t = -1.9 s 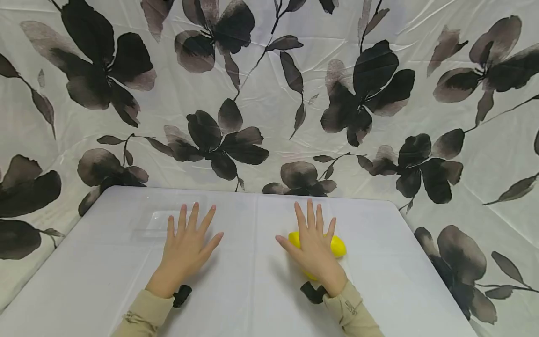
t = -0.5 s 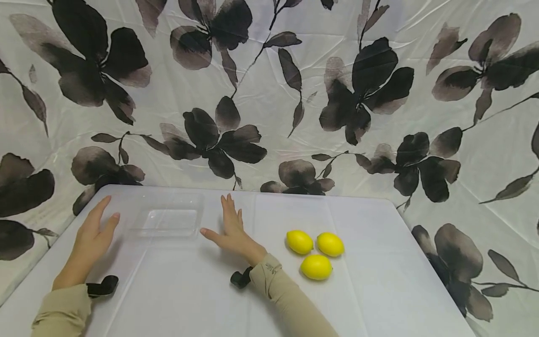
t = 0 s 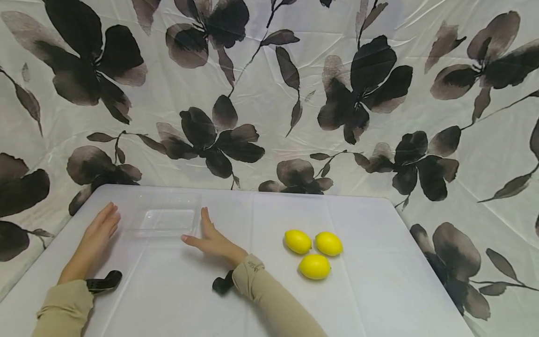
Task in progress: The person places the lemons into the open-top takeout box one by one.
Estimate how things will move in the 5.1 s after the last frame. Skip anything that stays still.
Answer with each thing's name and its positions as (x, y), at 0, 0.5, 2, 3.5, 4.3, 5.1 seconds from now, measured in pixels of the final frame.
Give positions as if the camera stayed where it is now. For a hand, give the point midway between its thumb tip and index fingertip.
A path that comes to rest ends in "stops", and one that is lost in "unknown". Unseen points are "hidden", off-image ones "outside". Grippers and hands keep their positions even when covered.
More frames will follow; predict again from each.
clear plastic takeout box: (165, 216) (164, 216) (182, 219) (219, 230) (239, 243) (250, 252)
left hand: (110, 209) (113, 212) (141, 215) (189, 207) (221, 209) (239, 217)
right hand: (188, 219) (185, 221) (203, 223) (237, 240) (250, 263) (254, 277)

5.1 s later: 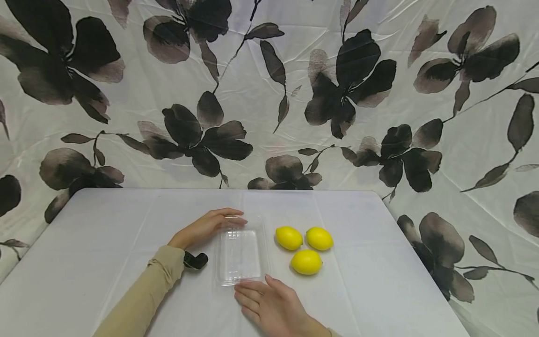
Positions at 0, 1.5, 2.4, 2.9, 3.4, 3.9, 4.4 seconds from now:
left hand: (228, 216) (220, 200) (208, 227) (215, 249) (217, 251) unknown
right hand: (245, 276) (242, 277) (304, 231) (305, 238) (300, 250) (294, 257) (296, 264)

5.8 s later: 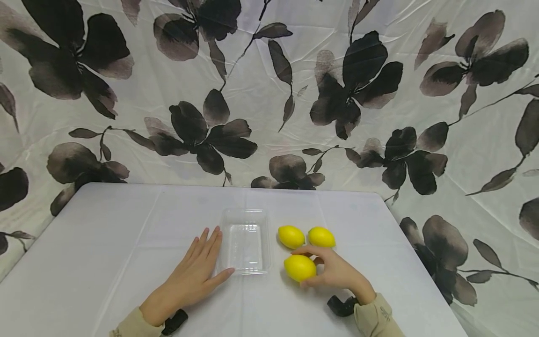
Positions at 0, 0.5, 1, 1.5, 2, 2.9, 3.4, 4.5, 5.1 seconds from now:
yellow lemon: (300, 268) (288, 245) (266, 225) (249, 221) (241, 229) stops
right hand: (288, 266) (277, 246) (256, 225) (240, 221) (232, 227) (231, 226) (234, 224) (270, 207) (301, 214)

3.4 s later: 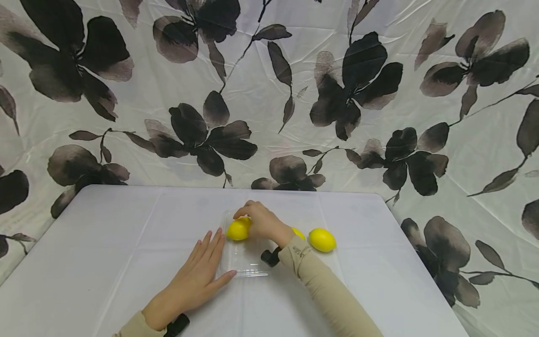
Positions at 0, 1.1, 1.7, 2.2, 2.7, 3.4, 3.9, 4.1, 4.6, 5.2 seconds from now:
yellow lemon: (323, 241) (323, 241) (323, 241) (323, 241) (322, 240) (322, 240) (322, 239) (323, 238) (323, 232) (315, 221)
right hand: (234, 225) (270, 209) (301, 215) (313, 233) (309, 237) (310, 237) (310, 237) (310, 237) (311, 230) (303, 218)

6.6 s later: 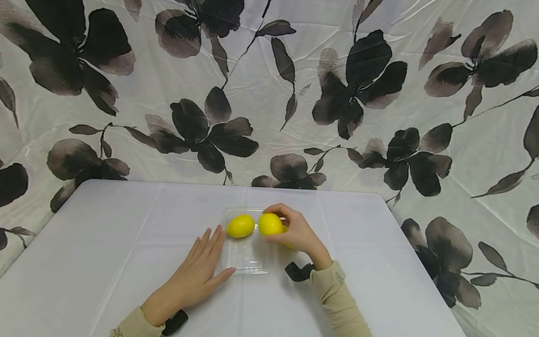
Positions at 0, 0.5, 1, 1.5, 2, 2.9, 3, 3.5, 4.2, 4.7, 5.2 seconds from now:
yellow lemon: (270, 226) (259, 236) (256, 239) (254, 243) stops
right hand: (256, 225) (244, 236) (241, 239) (238, 245) (238, 247) (253, 222) (260, 217) (281, 212) (278, 232) stops

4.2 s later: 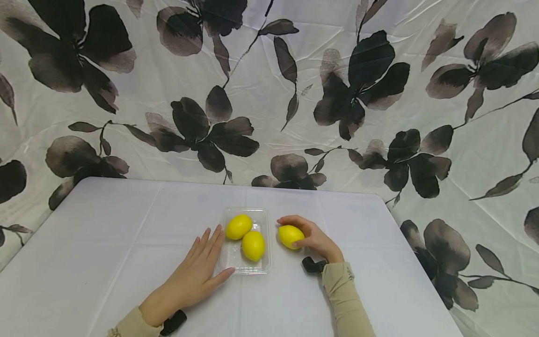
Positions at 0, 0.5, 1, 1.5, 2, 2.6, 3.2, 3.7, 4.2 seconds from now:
yellow lemon: (291, 237) (290, 237) (289, 235) (289, 229) (270, 235) (245, 247) (237, 252) stops
right hand: (278, 232) (276, 234) (275, 232) (273, 225) (253, 229) (229, 247) (221, 253) (227, 248) (224, 253)

